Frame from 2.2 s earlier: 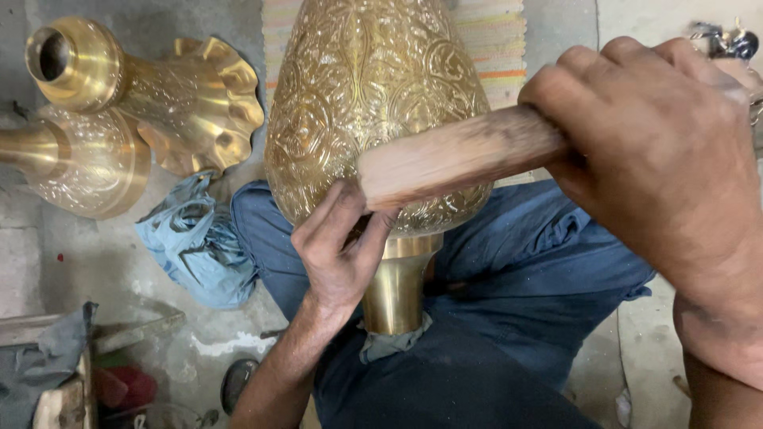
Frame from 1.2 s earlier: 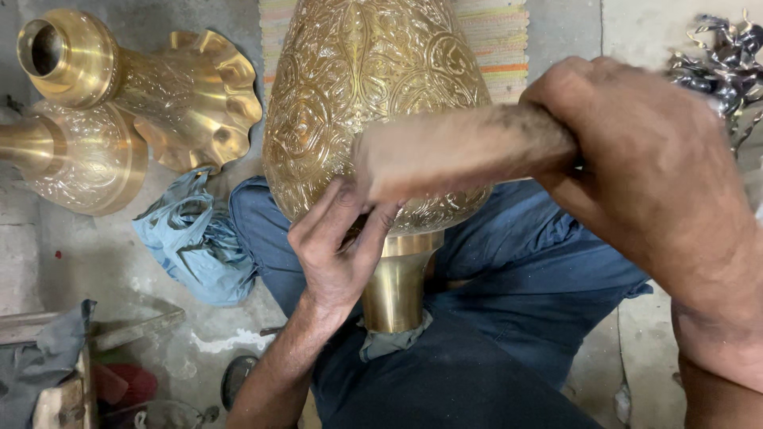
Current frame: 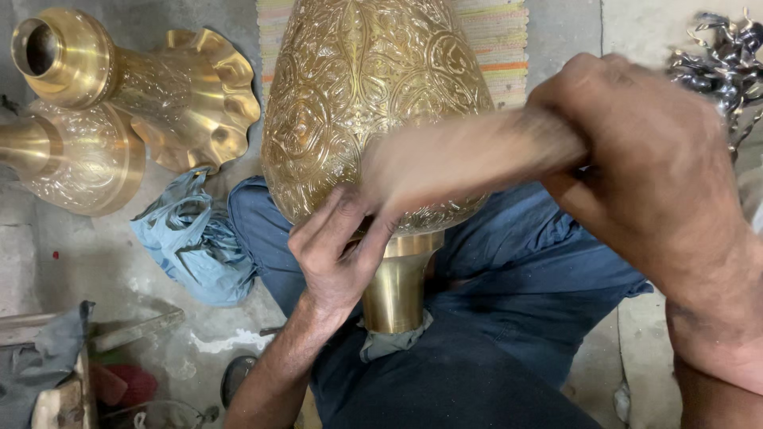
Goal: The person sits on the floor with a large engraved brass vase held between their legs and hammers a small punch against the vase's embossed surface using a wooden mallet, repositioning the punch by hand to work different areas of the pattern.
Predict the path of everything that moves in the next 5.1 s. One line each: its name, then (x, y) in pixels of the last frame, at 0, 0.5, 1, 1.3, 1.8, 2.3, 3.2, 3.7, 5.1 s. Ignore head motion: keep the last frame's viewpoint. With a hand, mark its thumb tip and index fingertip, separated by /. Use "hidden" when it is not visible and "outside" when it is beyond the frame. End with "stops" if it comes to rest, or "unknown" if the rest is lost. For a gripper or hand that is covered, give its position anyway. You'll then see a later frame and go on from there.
wooden mallet: (527, 143) (542, 132) (548, 146) (537, 136) (541, 141) (535, 155) (554, 131) (546, 156) (537, 141)
small metal punch: (384, 195) (391, 188) (391, 190) (393, 189) hidden hidden (401, 197) hidden (373, 188)
right hand: (519, 149)/(528, 110) (534, 140)/(548, 105) (535, 146)/(537, 116) (522, 169)/(537, 117) (555, 158)/(549, 107) (553, 159)/(541, 125) (513, 154)/(543, 111) (546, 146)/(543, 126) (531, 139)/(545, 113)

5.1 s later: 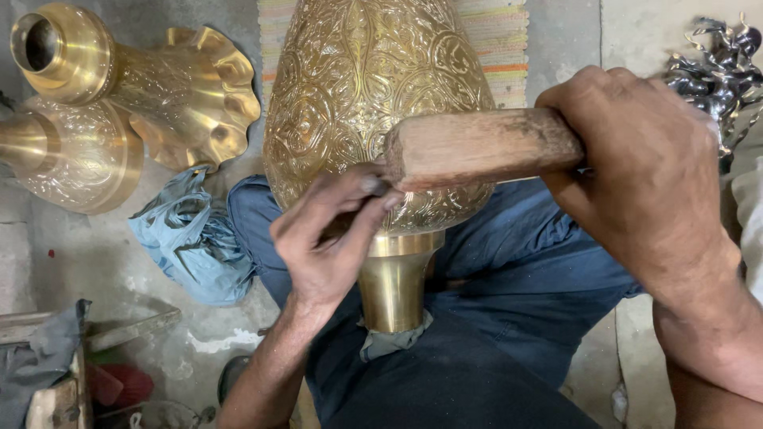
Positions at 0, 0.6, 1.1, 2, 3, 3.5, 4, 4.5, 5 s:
wooden mallet: (539, 141) (544, 144) (541, 151) (539, 153) (497, 49) (460, 77) (469, 89) (445, 91) (488, 85)
left hand: (390, 200)/(374, 176) (395, 205)/(383, 186) (397, 205)/(390, 182) (411, 200)/(401, 182) (391, 182)/(362, 177) (387, 194)/(365, 190) (389, 189)/(361, 190) (383, 197)/(359, 197) (385, 191)/(357, 190)
right hand: (533, 138)/(548, 112) (535, 141)/(537, 120) (545, 140)/(543, 125) (544, 155)/(541, 132) (493, 46)/(478, 8) (457, 96)/(413, 33) (486, 73)/(455, 35) (455, 85)/(429, 39) (481, 64)/(472, 42)

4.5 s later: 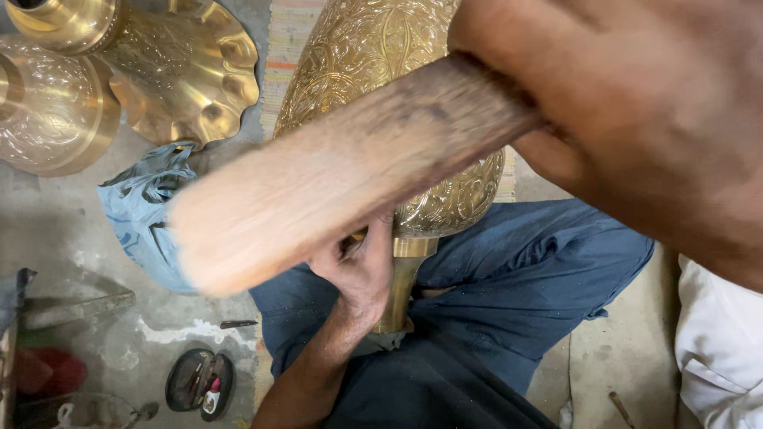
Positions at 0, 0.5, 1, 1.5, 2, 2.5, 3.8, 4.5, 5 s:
wooden mallet: (477, 105) (514, 106) (518, 110) (512, 118) (504, 133) (507, 141) (522, 131) (499, 92) (515, 119)
left hand: (380, 199)/(357, 196) (383, 194)/(357, 188) (386, 192)/(361, 189) (386, 196)/(360, 191) (388, 203)/(363, 200) (391, 204)/(366, 203) (395, 205)/(369, 188) (404, 199)/(375, 181) (392, 208)/(367, 195)
right hand: (487, 102)/(473, 55) (509, 87)/(508, 65) (535, 90)/(524, 67) (521, 102)/(506, 63) (524, 129)/(517, 90) (526, 120)/(514, 89) (520, 129)/(537, 104) (490, 90)/(501, 55) (530, 115)/(513, 92)

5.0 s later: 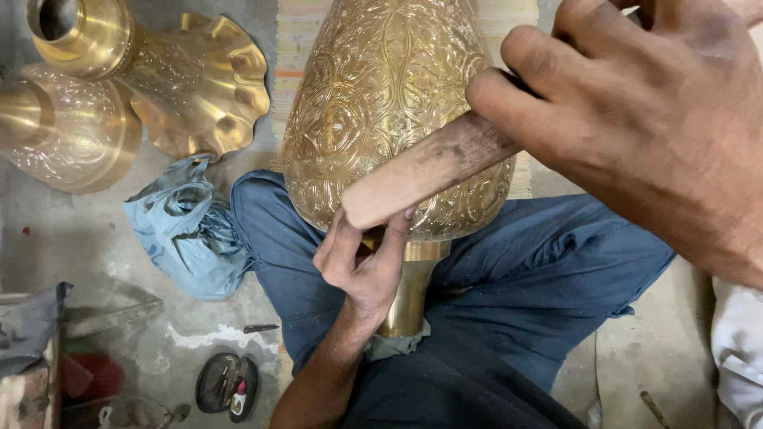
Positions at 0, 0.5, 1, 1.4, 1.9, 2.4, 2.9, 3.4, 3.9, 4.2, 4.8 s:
wooden mallet: (525, 117) (536, 133) (512, 124) (495, 113) (495, 114) (536, 116) (509, 132) (514, 131) (547, 122) (502, 110) (505, 134)
small metal punch: hidden hidden hidden (381, 194) (372, 184) hidden hidden hidden hidden hidden (371, 205)
left hand: (404, 211)/(378, 199) (407, 213)/(376, 200) (400, 203)/(373, 190) (401, 194)/(379, 191) (395, 192)/(368, 178) (397, 199)/(373, 190) (394, 200)/(376, 191) (396, 200)/(373, 190) (395, 200)/(374, 199) (392, 204)/(370, 199) (395, 205)/(366, 194)
right hand: (540, 111)/(521, 89) (524, 129)/(511, 111) (518, 111)/(498, 89) (480, 126)/(459, 79) (497, 123)/(477, 84) (524, 95)/(507, 89) (495, 116)/(484, 91) (528, 118)/(503, 92) (536, 92)/(512, 77) (490, 134)/(504, 89) (508, 143)/(512, 103)

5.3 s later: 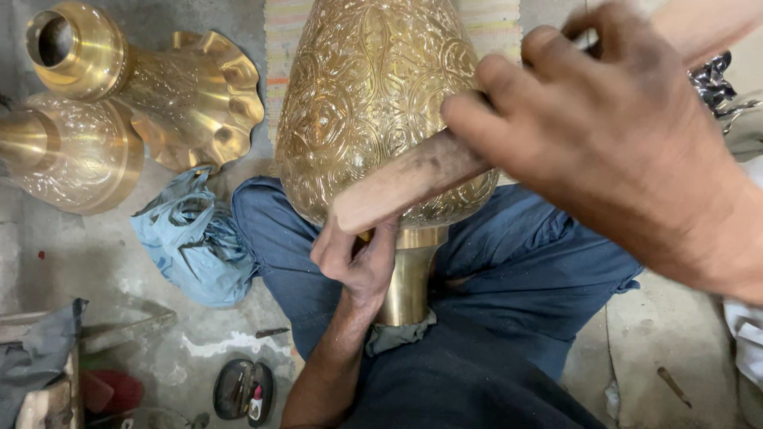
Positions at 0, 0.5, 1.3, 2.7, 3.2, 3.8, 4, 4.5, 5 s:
wooden mallet: (525, 125) (518, 129) (487, 151) (478, 173) (501, 154) (528, 132) (514, 152) (524, 146) (527, 143)
left hand: (392, 205)/(369, 195) (392, 211)/(368, 203) (391, 208)/(369, 196) (386, 225)/(358, 217) (388, 223)/(367, 219) stops
right hand: (503, 105)/(504, 95) (491, 103)/(485, 96) (477, 172)/(473, 120) (475, 155)/(469, 133) (460, 130)/(470, 113) (492, 127)/(495, 128) (486, 135)/(495, 132) (489, 127)/(503, 122) (474, 137)/(473, 126)

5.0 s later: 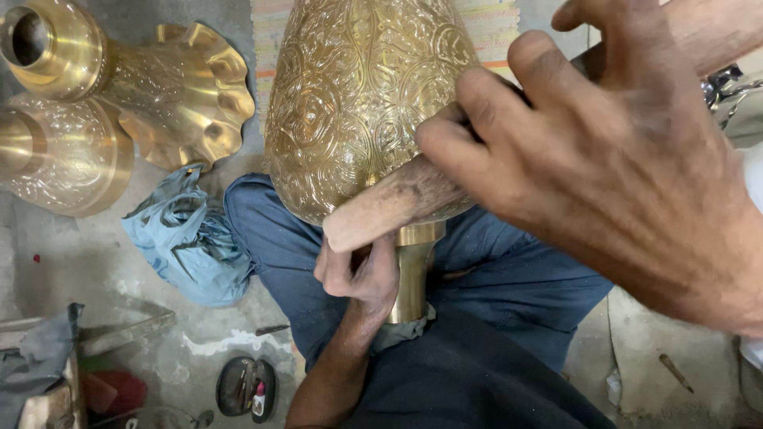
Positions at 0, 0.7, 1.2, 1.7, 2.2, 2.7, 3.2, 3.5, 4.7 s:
wooden mallet: (525, 135) (476, 188) (494, 146) (504, 134) (506, 151) (495, 187) (483, 187) (511, 134) (623, 80)
small metal punch: hidden hidden hidden hidden hidden hidden hidden (336, 184) (433, 140)
large engraved brass vase: (373, 116) (373, 116) (373, 116) (373, 116) (373, 116) (373, 116) (373, 116) (381, 108) (389, 102)
left hand: (385, 220)/(367, 213) (386, 224)/(370, 217) (384, 221)/(370, 214) (384, 220)/(370, 213) (388, 216)/(378, 209) (405, 227)/(404, 204) (386, 240)/(379, 224) (353, 194)/(335, 175) (430, 170)/(430, 131)
right hand: (469, 130)/(468, 119) (443, 167)/(451, 127) (452, 128)/(466, 113) (463, 114)/(472, 110) (476, 128)/(478, 112) (496, 159)/(479, 129) (463, 165)/(465, 154) (508, 154)/(516, 123) (541, 129)/(556, 122)

